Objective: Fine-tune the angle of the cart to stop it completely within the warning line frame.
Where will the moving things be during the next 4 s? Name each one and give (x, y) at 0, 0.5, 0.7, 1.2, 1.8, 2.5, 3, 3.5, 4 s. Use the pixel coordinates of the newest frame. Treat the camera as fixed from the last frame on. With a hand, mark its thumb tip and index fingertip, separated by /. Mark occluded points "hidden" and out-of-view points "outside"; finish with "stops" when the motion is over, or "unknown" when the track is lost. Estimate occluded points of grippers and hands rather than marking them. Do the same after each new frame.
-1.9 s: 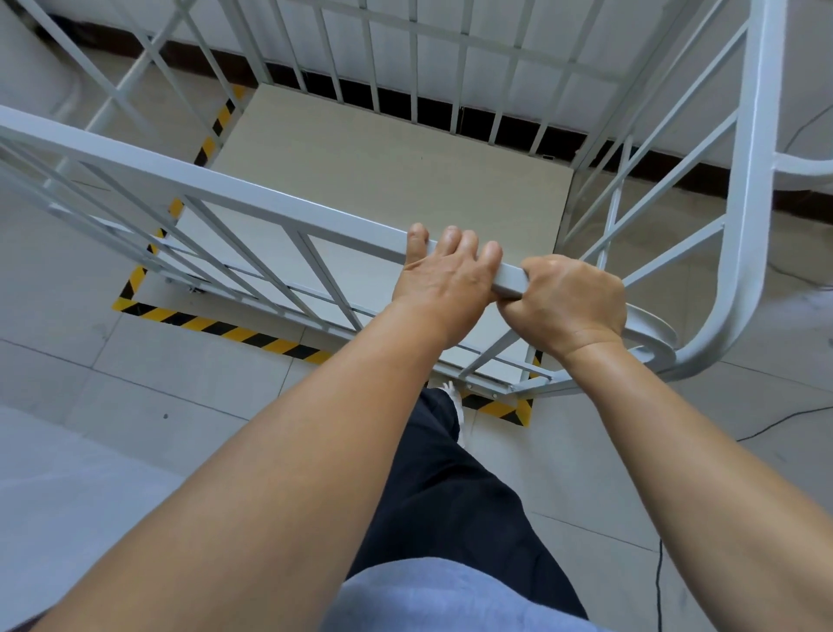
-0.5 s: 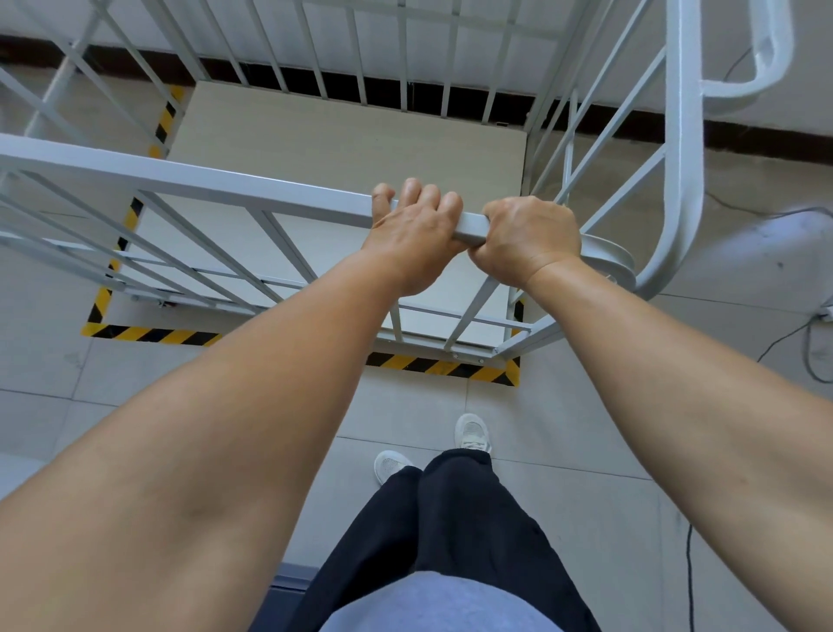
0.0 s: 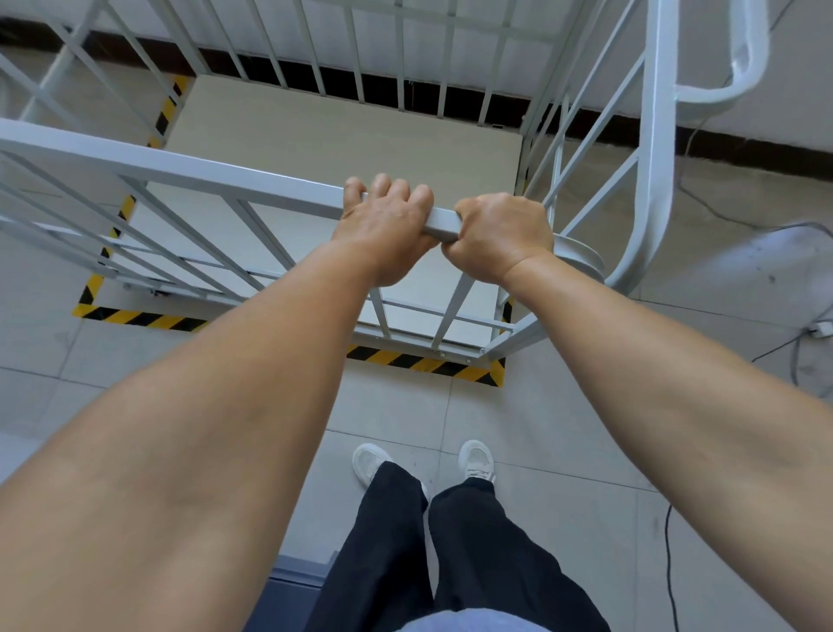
white metal cage cart: (331, 198) (365, 206) (358, 202) (311, 208) (293, 220) (333, 215) (367, 205) (386, 186) (399, 183)
left hand: (441, 219)/(420, 204) (502, 236)/(483, 223) (489, 232)/(468, 222) (411, 228)/(394, 213) (385, 236)/(376, 209) (497, 253)/(461, 226) (536, 242)/(498, 215) (578, 206)/(548, 186) (577, 208)/(547, 185)
right hand: (445, 226)/(465, 230) (499, 236)/(524, 245) (484, 235)/(507, 242) (419, 226)/(433, 231) (427, 255)/(461, 231) (498, 220)/(515, 259) (551, 207)/(560, 250) (602, 171)/(591, 212) (608, 171)/(599, 216)

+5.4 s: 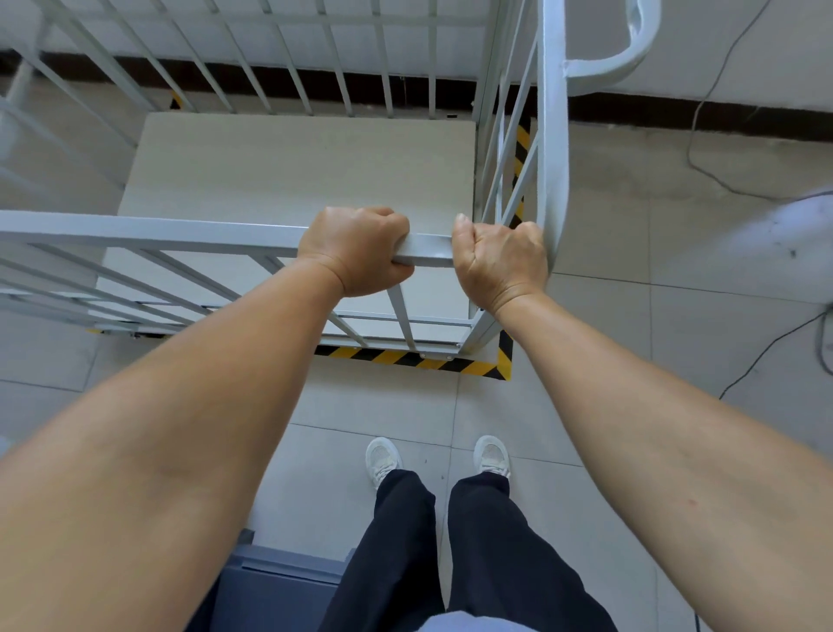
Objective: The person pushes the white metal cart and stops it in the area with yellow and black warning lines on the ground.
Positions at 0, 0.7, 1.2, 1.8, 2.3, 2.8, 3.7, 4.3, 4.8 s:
white metal cage cart: (297, 215) (311, 209) (320, 215) (349, 220) (311, 233) (293, 237) (318, 227) (309, 233) (256, 235)
left hand: (406, 248)/(391, 236) (436, 232)/(423, 228) (477, 219)/(467, 215) (502, 225)/(489, 223) (416, 261)/(404, 250) (403, 268)/(391, 258) (432, 239)/(423, 236) (442, 232)/(437, 231) (445, 243)/(431, 218)
right hand: (464, 212)/(472, 266) (496, 202)/(502, 255) (543, 186)/(548, 240) (571, 181)/(565, 233) (481, 221)/(485, 269) (461, 228)/(467, 233) (561, 181)/(598, 127) (571, 175)/(608, 120) (572, 178)/(603, 126)

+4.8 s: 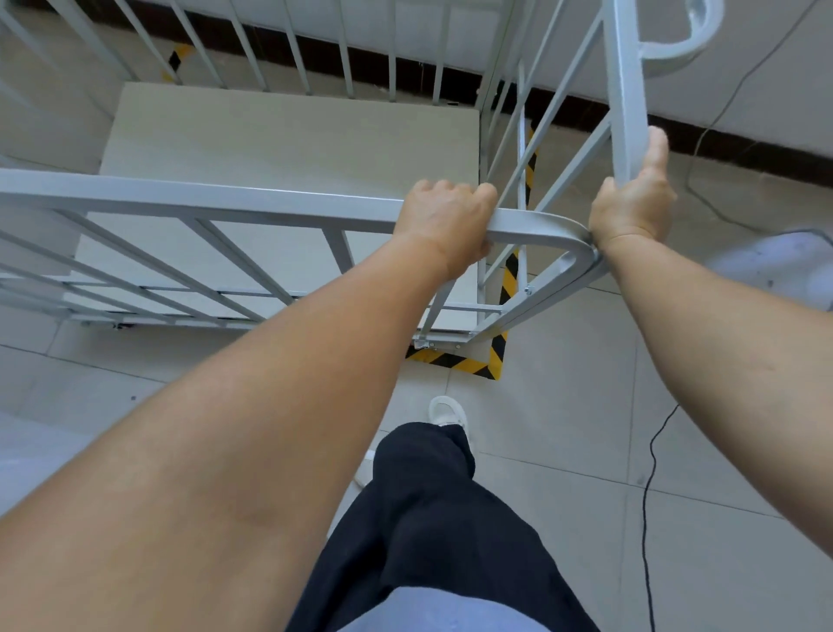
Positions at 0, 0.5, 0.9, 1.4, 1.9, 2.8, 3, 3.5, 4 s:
white metal cage cart: (289, 198) (289, 193) (287, 197) (278, 199) (274, 192) (269, 172) (274, 172) (277, 180) (282, 185)
left hand: (490, 228)/(479, 201) (487, 227)/(478, 203) (490, 230)/(477, 202) (485, 229)/(476, 201) (482, 233)/(477, 203) (463, 229)/(448, 214) (465, 230)/(450, 215) (456, 233)/(441, 221) (455, 232)/(437, 216)
right hand: (621, 178)/(660, 129) (611, 171)/(651, 150) (531, 149)/(517, 197) (529, 158)/(520, 206) (515, 168)/(522, 218) (507, 164)/(532, 214) (507, 164)/(532, 217) (499, 165)/(520, 220) (509, 174)/(523, 221)

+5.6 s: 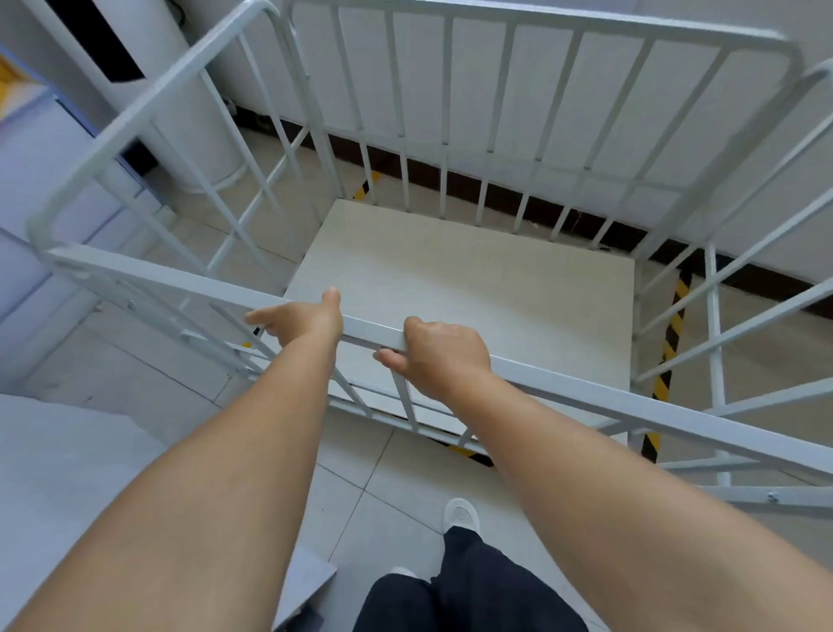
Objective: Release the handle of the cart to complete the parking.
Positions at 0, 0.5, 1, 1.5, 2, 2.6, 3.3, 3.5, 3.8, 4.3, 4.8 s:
white metal cage cart: (462, 319) (421, 294) (386, 268) (407, 267) (412, 268) (507, 308) (528, 332) (515, 334) (513, 331) (547, 332) (585, 346)
left hand: (330, 286)/(245, 317) (250, 259)/(245, 276) (236, 236)/(242, 252) (279, 215)/(237, 231) (363, 250)/(302, 234) (684, 375)/(656, 391) (691, 392)/(640, 416) (657, 392)/(616, 419) (659, 391)/(617, 415) (733, 380)/(692, 411) (786, 380)/(741, 412)
right hand: (380, 343)/(417, 340) (353, 314)/(395, 316) (328, 279)/(369, 286) (315, 260)/(354, 266) (385, 285)/(409, 294) (745, 369)/(756, 343) (793, 406)/(814, 410) (767, 413)/(789, 416) (772, 408)/(790, 412) outside outside

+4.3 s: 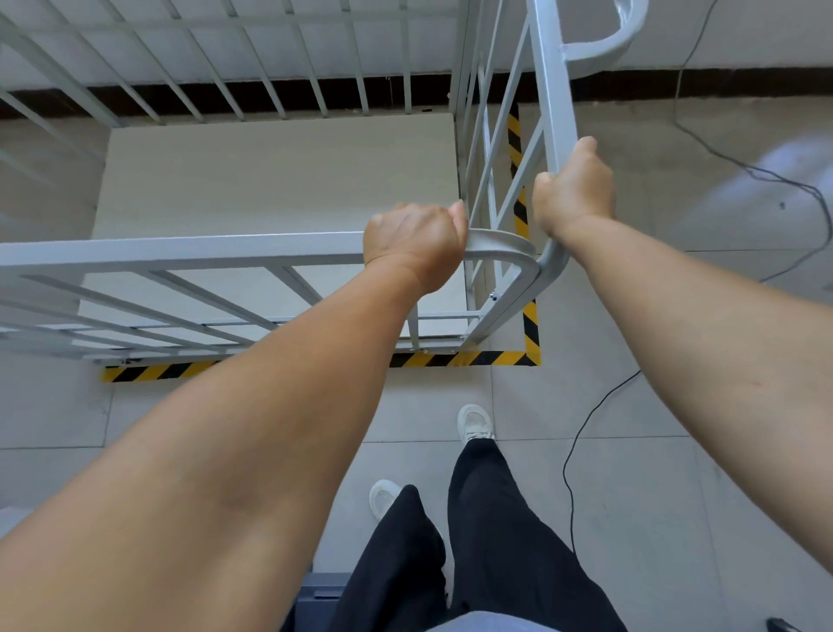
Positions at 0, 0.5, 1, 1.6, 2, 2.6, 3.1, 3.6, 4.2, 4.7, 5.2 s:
white metal cage cart: (279, 225) (324, 223) (329, 213) (367, 182) (354, 212) (269, 274) (294, 252) (360, 216) (362, 208) (318, 222) (316, 216)
left hand: (454, 194)/(440, 242) (499, 173)/(481, 222) (511, 162)/(491, 211) (566, 124)/(550, 171) (527, 171)/(505, 223) (400, 284)/(383, 319) (449, 240)/(445, 277) (561, 153)/(543, 200) (558, 156)/(537, 209) (564, 195)/(516, 205) (566, 194)/(517, 206)
right hand: (557, 171)/(570, 158) (593, 148)/(605, 137) (596, 136)/(606, 140) (644, 96)/(659, 91) (624, 155)/(627, 142) (531, 265)/(531, 259) (570, 221)/(572, 209) (642, 137)/(652, 123) (646, 141)/(662, 122) (645, 177)/(657, 164) (644, 177)/(660, 161)

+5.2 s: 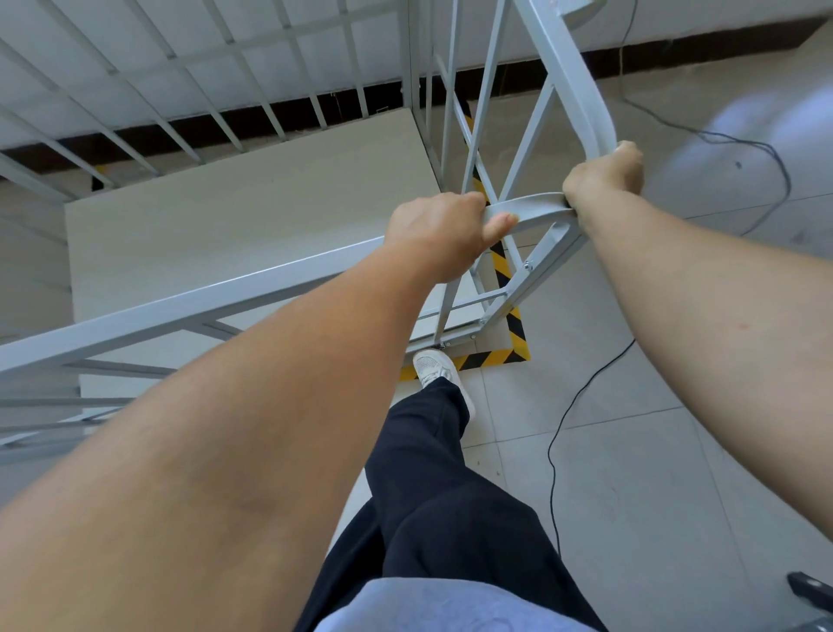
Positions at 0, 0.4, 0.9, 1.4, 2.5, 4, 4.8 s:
white metal cage cart: (260, 263) (258, 259) (268, 245) (265, 247) (283, 231) (334, 224) (309, 245)
left hand: (514, 207)/(467, 223) (514, 207)/(465, 225) (506, 209)/(459, 224) (511, 208)/(460, 224) (514, 200)/(463, 219) (505, 168)/(468, 206) (484, 193)/(453, 227)
right hand: (592, 173)/(607, 154) (595, 167)/(609, 150) (589, 154)/(602, 147) (587, 159)/(599, 149) (594, 152)/(607, 140) (583, 122)/(592, 135) (577, 158)/(588, 161)

